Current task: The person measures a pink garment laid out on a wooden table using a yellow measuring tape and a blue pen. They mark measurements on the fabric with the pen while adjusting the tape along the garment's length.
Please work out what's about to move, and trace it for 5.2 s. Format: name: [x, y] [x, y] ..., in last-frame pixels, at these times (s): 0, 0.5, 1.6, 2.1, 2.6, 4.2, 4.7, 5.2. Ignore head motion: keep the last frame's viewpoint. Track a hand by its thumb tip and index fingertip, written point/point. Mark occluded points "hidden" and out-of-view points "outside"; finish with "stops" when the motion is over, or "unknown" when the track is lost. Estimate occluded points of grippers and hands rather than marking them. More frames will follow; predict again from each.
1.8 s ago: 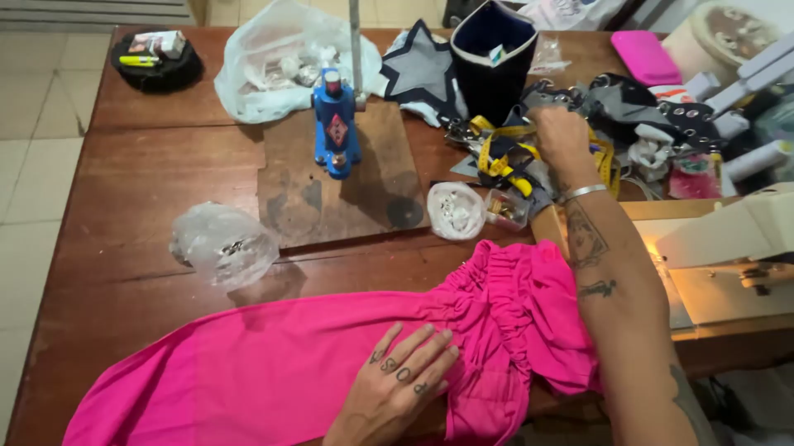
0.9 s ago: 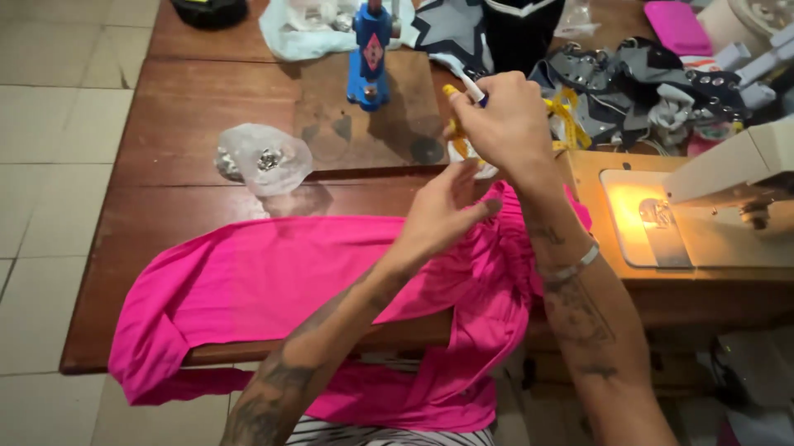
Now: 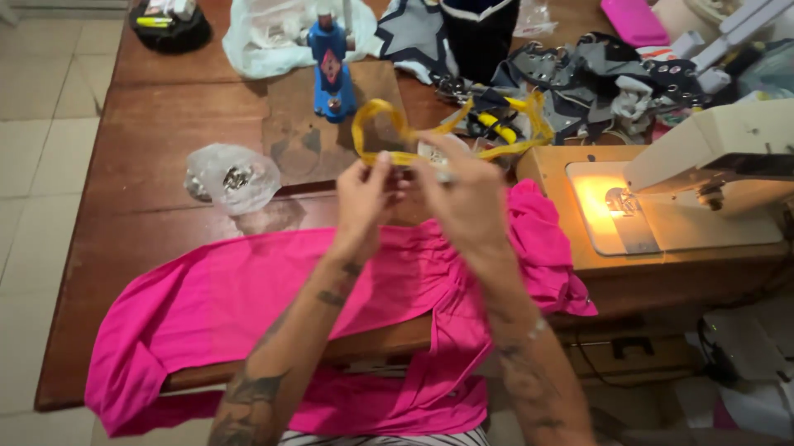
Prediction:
pink garment: [372, 287] [372, 287] [372, 287] [372, 287] [372, 287] [347, 294] [336, 282] [349, 298]
yellow measuring tape: [403, 130] [403, 124] [302, 238] [273, 260] [320, 214] [276, 219] stops
blue and white pen: [444, 177] [490, 153] [450, 228] [450, 249] [368, 221] [459, 265] [466, 265] [467, 271]
left hand: [389, 153]/[394, 165] [314, 87]/[324, 96] [253, 196]/[276, 176] [177, 276]/[170, 312] [318, 254]/[330, 240] outside outside outside
right hand: [414, 163]/[415, 134] [463, 173]/[493, 169] [434, 227]/[427, 217] [433, 243]/[429, 237] [373, 216]/[359, 210] [442, 279]/[438, 255] [454, 266]/[439, 255] [441, 275]/[444, 247]

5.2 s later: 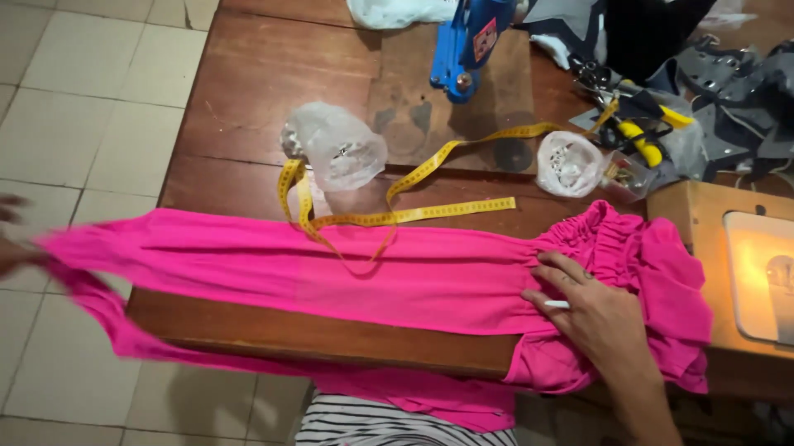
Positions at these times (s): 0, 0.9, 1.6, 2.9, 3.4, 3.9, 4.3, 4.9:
pink garment: [403, 282] [388, 288] [395, 275] stops
yellow measuring tape: [391, 198] [391, 198] [389, 195] [402, 176] [408, 173] [406, 179] [406, 184] [403, 186]
blue and white pen: [560, 305] [521, 296] [507, 201] [518, 289] [516, 288] [518, 289] [521, 288] [653, 278]
left hand: [72, 252]/[38, 186] [277, 296]/[269, 232] [397, 273]/[406, 263] [478, 235]/[482, 232] [478, 244]/[487, 229] [467, 261]/[490, 231] [464, 282]/[493, 240] [468, 283]/[494, 241]
right hand: [527, 300]/[537, 269] [487, 302]/[495, 257] [503, 220]/[507, 210] [527, 292]/[507, 247] [524, 281]/[506, 242] [522, 285]/[509, 239] [515, 285]/[510, 240] [682, 255]/[650, 223]

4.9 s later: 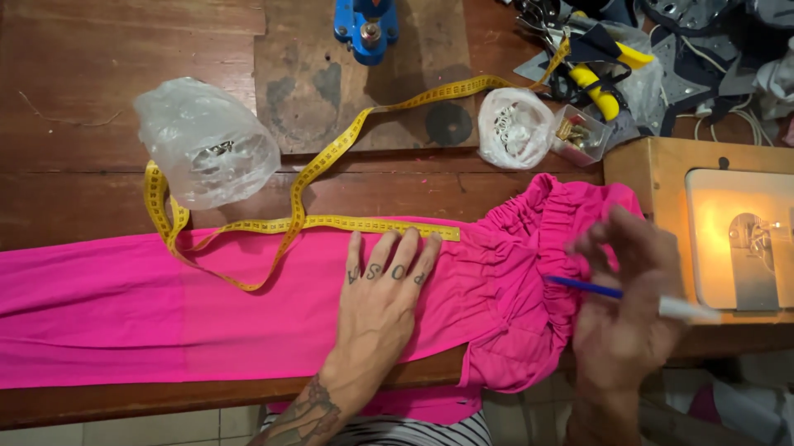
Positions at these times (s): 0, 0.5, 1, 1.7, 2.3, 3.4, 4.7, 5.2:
blue and white pen: [620, 295] [476, 338] [527, 331] [483, 265] [527, 268] [509, 262] [476, 272] [478, 271]
left hand: [411, 289]/[436, 239] [425, 279]/[432, 241] [439, 292]/[435, 240] [417, 284]/[439, 240] [427, 280]/[438, 238] [431, 284]/[440, 238] [429, 286]/[439, 240] [424, 284]/[412, 235]
right hand: [656, 272]/[616, 218] [453, 336]/[451, 292] [495, 320]/[484, 295] [471, 262]/[454, 238] [504, 248]/[506, 207] [474, 251]/[470, 247] [460, 259]/[449, 239] [462, 254]/[451, 234]

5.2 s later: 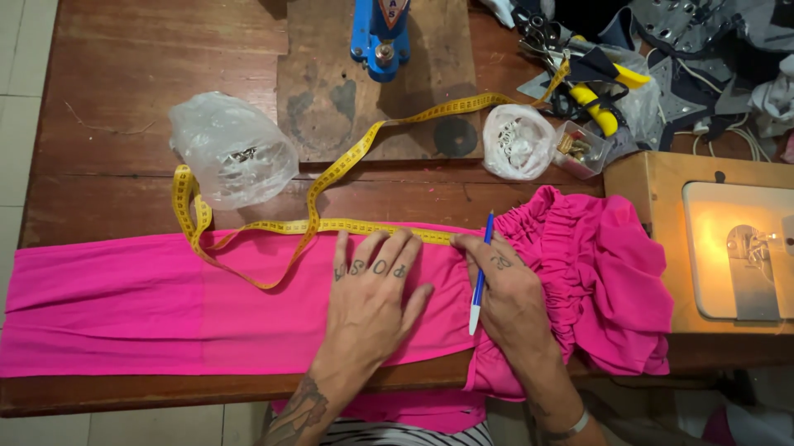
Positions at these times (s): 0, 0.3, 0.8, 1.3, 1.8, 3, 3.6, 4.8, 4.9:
left hand: [429, 286]/[418, 239] [421, 281]/[419, 242] [418, 280]/[418, 242] [411, 282]/[416, 242] [396, 293]/[420, 242] stops

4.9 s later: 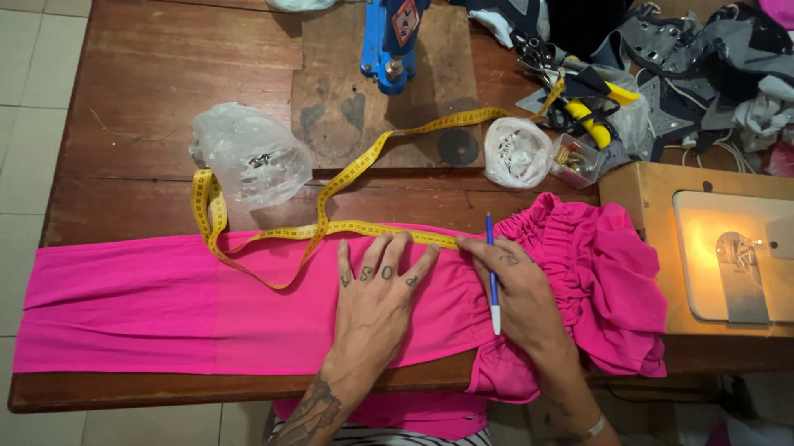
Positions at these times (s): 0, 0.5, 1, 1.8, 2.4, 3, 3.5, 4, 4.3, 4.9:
blue and white pen: [493, 273] [502, 227] [494, 233] [485, 238] [492, 247] [465, 262] stops
left hand: [403, 295]/[432, 249] [409, 292]/[436, 246] [407, 293]/[418, 239] [410, 279]/[420, 239] [408, 285]/[418, 240] [411, 277]/[414, 238] [399, 279]/[401, 237] [391, 290]/[400, 243] [386, 293]/[398, 241] [388, 290]/[405, 244]
right hand: [476, 264]/[460, 242] [471, 218]/[455, 211] [454, 232]/[448, 237] [448, 237]/[442, 239] [456, 233]/[444, 223] [436, 240]/[425, 237] stops

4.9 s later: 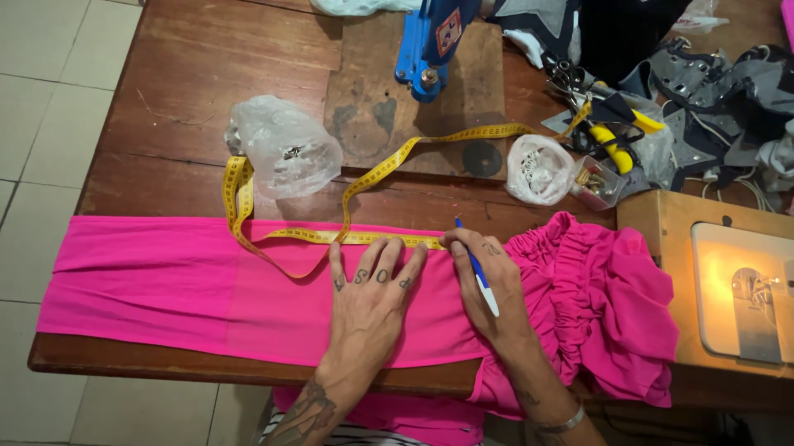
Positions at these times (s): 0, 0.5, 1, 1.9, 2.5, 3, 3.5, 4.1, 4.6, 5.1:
blue and white pen: [478, 269] [481, 257] [485, 246] [478, 248] [503, 243] [454, 242] [447, 249] [455, 246] [504, 219] [462, 216]
left hand: [401, 292]/[422, 248] [400, 292]/[422, 246] [390, 279]/[419, 247] [385, 280]/[415, 247] [385, 278]/[415, 246] [387, 278]/[413, 245] [366, 272]/[390, 242] [363, 277]/[389, 241] [368, 274]/[389, 242] [372, 275]/[390, 243]
right hand: [455, 246]/[443, 240] [448, 236]/[433, 220] [448, 237]/[443, 231] [438, 247]/[436, 253] [466, 233]/[460, 230] [432, 223]/[418, 227] [423, 230]/[410, 237] [429, 226]/[414, 235] [485, 201]/[472, 182] [421, 219]/[418, 218]

